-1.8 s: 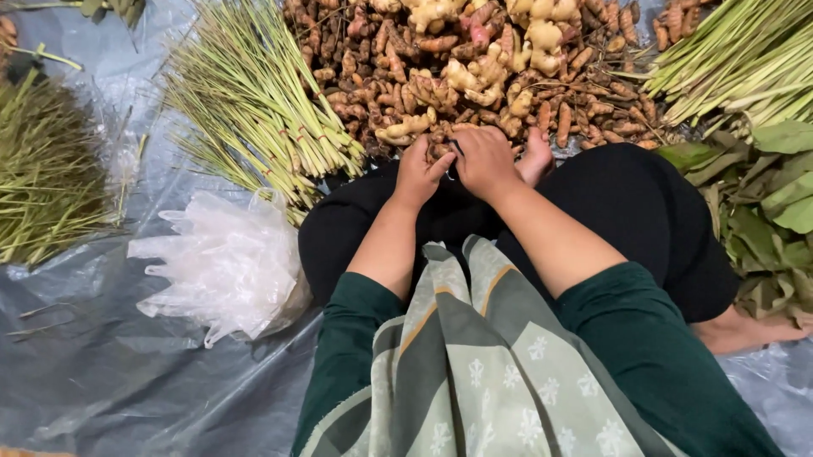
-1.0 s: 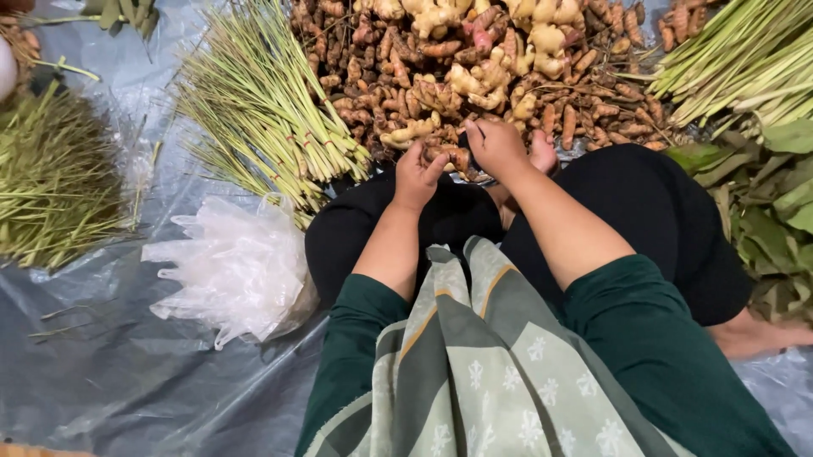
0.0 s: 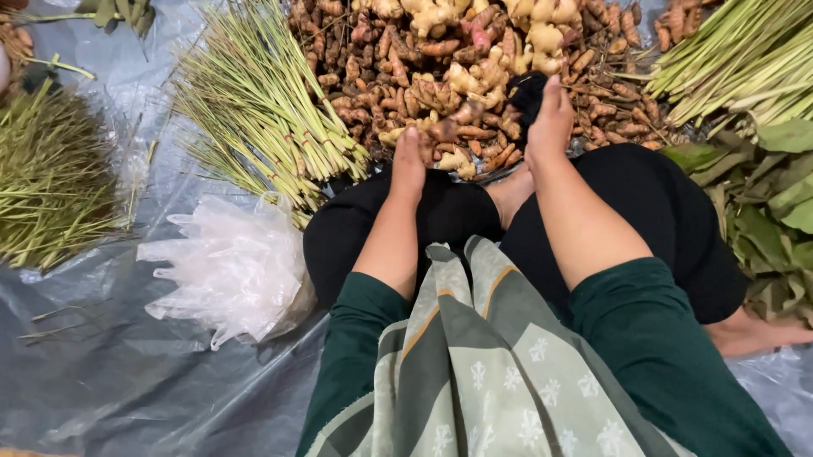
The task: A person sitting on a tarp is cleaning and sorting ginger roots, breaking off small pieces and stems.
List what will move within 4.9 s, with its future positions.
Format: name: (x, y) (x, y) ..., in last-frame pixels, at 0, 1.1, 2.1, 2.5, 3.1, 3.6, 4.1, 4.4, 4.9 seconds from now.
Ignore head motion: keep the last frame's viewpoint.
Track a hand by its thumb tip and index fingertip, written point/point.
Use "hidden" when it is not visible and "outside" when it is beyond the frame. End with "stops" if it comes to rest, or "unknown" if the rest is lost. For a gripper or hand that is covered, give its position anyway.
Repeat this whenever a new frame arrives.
brown knobby ginger root: (434, 136) (448, 152) (443, 156) (419, 145) (406, 144) (422, 146) (445, 136) (432, 128) (446, 125)
small black cloth: (526, 99) hidden (464, 152) (439, 139) (469, 133) (483, 121) (450, 93) (445, 94) (447, 79)
left hand: (412, 132)/(420, 131) (437, 137)/(444, 160) (463, 162)/(443, 154) (433, 142)/(423, 145) (381, 132)/(415, 135) (400, 132)/(430, 139) (449, 120)/(440, 115) (427, 111)/(427, 120) (440, 115)/(439, 115)
right hand: (555, 84)/(533, 86) (475, 109)/(480, 117) (472, 150)/(451, 140) (451, 153)/(437, 128) (470, 124)/(476, 107) (476, 109)/(485, 104) (446, 110)/(432, 98) (444, 108)/(433, 100) (448, 95)/(442, 75)

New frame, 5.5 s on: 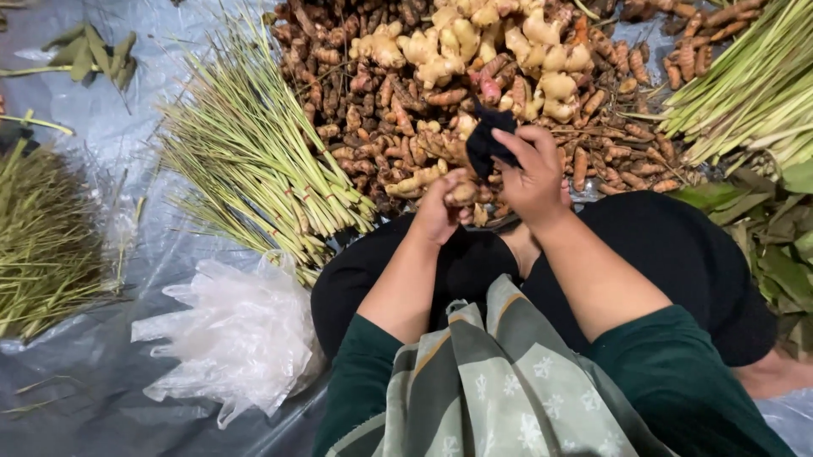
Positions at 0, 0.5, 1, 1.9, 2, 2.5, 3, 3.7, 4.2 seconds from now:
brown knobby ginger root: (465, 193) (461, 196) (461, 181) (443, 162) (446, 163) (479, 188) (473, 190) (479, 193) (471, 206)
small black cloth: (489, 140) (486, 150) (488, 148) (494, 167) (524, 151) (512, 150) (501, 152) (533, 147) (505, 169)
left hand: (452, 176)/(462, 178) (449, 175)/(467, 177) (463, 188)/(466, 172) (445, 182)/(442, 169) (453, 186)/(447, 170) (488, 210)/(475, 183) (475, 202)/(474, 186) (467, 195)/(476, 186) (456, 191)/(463, 198)
right hand: (492, 154)/(491, 138) (489, 156)/(485, 143) (488, 157)/(485, 141) (501, 172)/(497, 160) (531, 159)/(526, 141) (512, 141)/(512, 146) (499, 161)/(494, 145) (576, 120)/(549, 108) (519, 141)/(515, 128)

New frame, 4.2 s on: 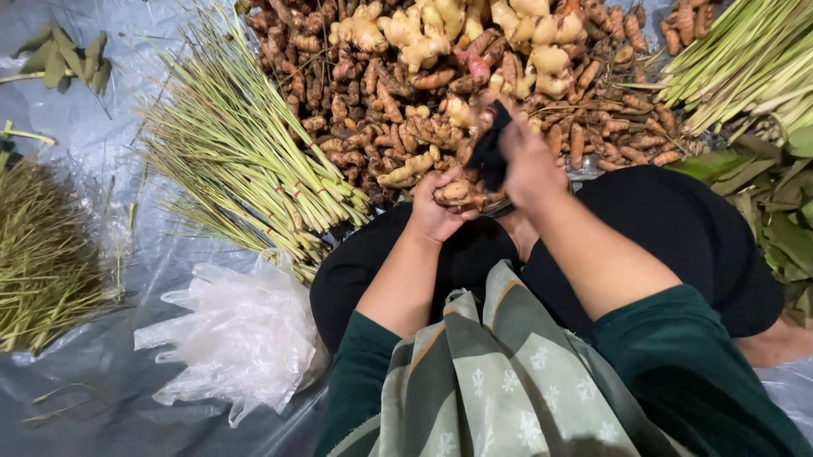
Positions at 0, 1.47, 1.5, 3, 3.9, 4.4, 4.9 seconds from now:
brown knobby ginger root: (460, 188) (465, 185) (466, 186) (435, 153) (448, 182) (451, 172) (455, 158)
small black cloth: (490, 147) (462, 159) (468, 148) (476, 162) (445, 167) (450, 161) (451, 172)
left hand: (443, 173)/(451, 180) (453, 174)/(461, 167) (456, 176)/(463, 168) (416, 167)/(427, 162) (433, 180)/(443, 181) (433, 178)/(442, 182) (439, 181)/(450, 185)
right hand: (502, 117)/(499, 103) (469, 153)/(465, 137) (474, 148)/(471, 131) (495, 151)/(497, 153) (456, 182)/(450, 174) (460, 170)/(452, 170) (469, 175)/(450, 175)

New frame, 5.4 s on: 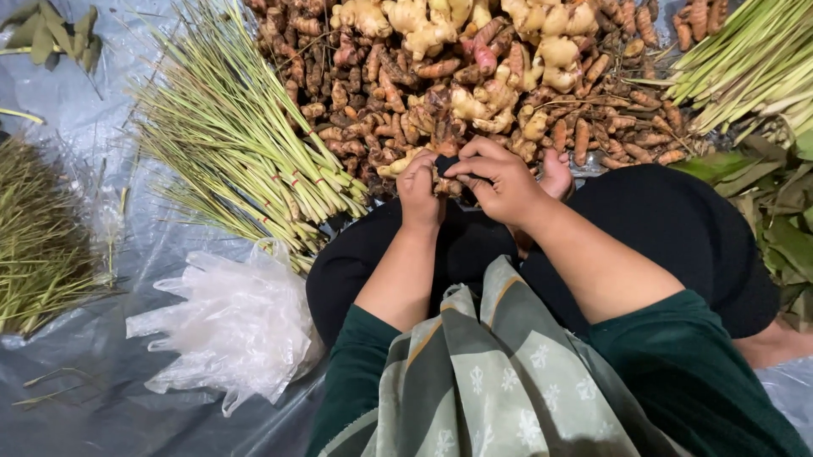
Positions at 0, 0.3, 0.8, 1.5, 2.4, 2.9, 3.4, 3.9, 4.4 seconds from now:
brown knobby ginger root: (445, 147) (443, 147) (455, 152) (449, 145) (461, 157) (462, 166) (441, 136) (440, 136) (426, 146)
small black cloth: (448, 165) (448, 167) (474, 134) (449, 154) (478, 139) (467, 137) (446, 163) (457, 163) (554, 97)
left hand: (431, 163)/(445, 167) (429, 163)/(438, 169) (433, 157)/(438, 162) (434, 158)/(431, 167) (462, 157)/(463, 141) (457, 155)/(463, 149) (433, 143)/(439, 147) (447, 153)/(448, 150) (426, 155)/(432, 127)
right hand: (463, 167)/(445, 173) (460, 171)/(449, 176) (489, 143)/(480, 117) (469, 155)/(451, 162) (491, 140)/(495, 137) (470, 139)/(488, 140) (470, 162)/(454, 159) (459, 168)/(465, 138) (548, 100)/(568, 79)

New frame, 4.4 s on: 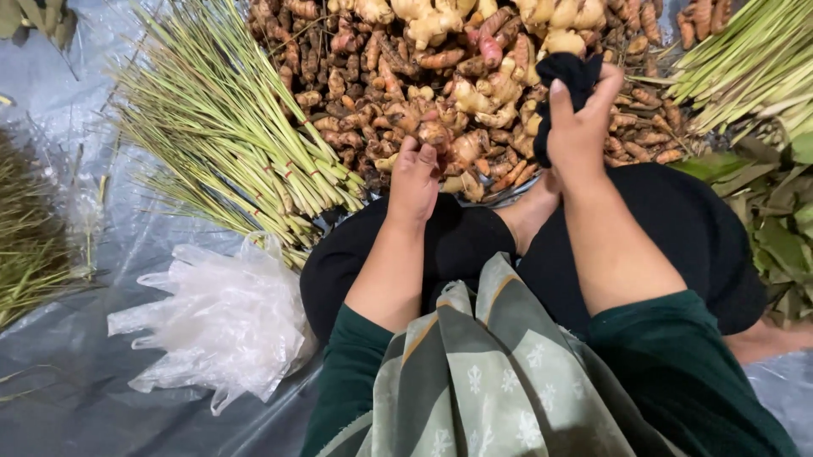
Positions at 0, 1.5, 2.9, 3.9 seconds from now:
brown knobby ginger root: (429, 137) (445, 174) (474, 245) (472, 232)
small black cloth: (563, 91) (469, 160) (513, 161) (478, 174)
left hand: (429, 147)/(436, 118) (471, 189)/(451, 155) (498, 243)/(482, 224) (497, 234)/(477, 218)
right hand: (556, 94)/(578, 73) (474, 192)/(468, 156) (532, 173)/(537, 130) (476, 193)/(486, 172)

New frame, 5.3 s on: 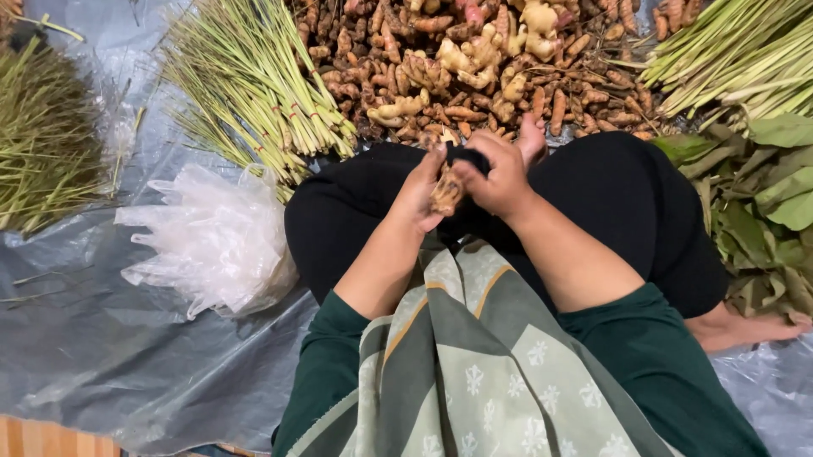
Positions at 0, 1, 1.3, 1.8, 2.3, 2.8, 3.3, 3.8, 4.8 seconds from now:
brown knobby ginger root: (446, 190) (431, 174) (432, 175) (440, 178) (412, 159) (409, 168) (448, 178) (427, 182) (440, 157)
small black cloth: (467, 159) (441, 149) (438, 144) (459, 157) (457, 137) (482, 155) (460, 147) (472, 132) (477, 139)
left hand: (435, 146)/(449, 163) (406, 139)/(405, 142) (406, 139)/(407, 134) (427, 140)/(414, 130) (430, 148)/(401, 135) (417, 156)/(386, 133) (478, 175)/(433, 144) (456, 172)/(439, 152) (472, 176)/(452, 146)
right hand: (454, 160)/(463, 163) (459, 152)/(441, 129) (458, 140)/(436, 121) (489, 138)/(459, 149) (470, 138)/(471, 134) (500, 137)/(484, 140) (473, 141)/(472, 140) (461, 149)/(464, 136) (479, 125)/(484, 130)

